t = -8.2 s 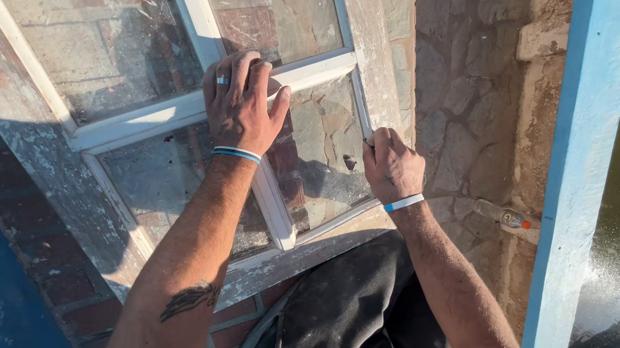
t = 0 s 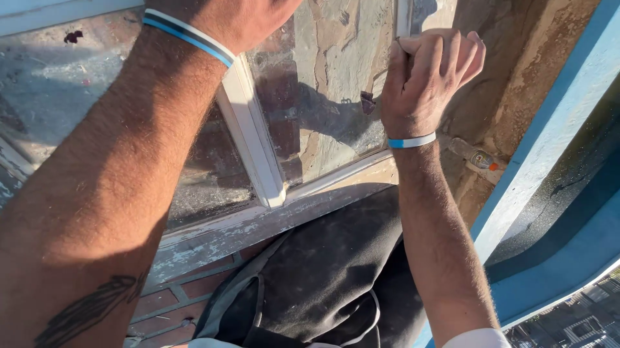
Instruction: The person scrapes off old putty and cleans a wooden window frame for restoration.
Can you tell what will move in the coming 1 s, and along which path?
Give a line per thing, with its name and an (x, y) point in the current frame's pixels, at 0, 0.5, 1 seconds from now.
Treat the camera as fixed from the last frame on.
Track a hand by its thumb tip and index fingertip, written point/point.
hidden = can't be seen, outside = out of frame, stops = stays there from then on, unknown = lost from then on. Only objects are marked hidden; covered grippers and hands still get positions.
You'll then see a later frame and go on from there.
small folded piece of sandpaper: (399, 41) (394, 49) (402, 57)

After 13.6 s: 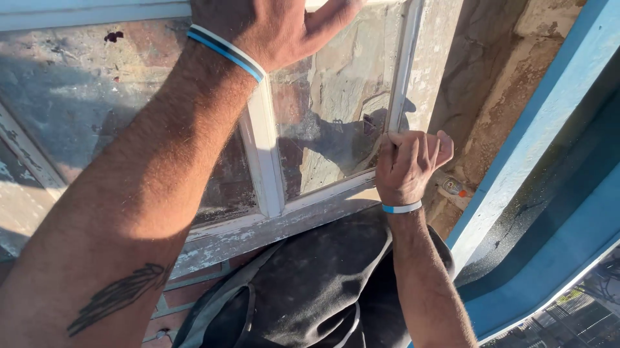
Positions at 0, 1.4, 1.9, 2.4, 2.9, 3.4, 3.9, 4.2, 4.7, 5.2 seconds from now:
small folded piece of sandpaper: (387, 136) (467, 316) (339, 333) (355, 328) outside outside outside outside (413, 322) (410, 307)
left hand: (302, 16)/outside outside unknown
right hand: (389, 129)/(393, 132) (460, 297)/(465, 302) (343, 332)/(340, 331) (356, 332)/(354, 329) outside outside outside outside (409, 342)/(431, 332) (402, 320)/(410, 303)

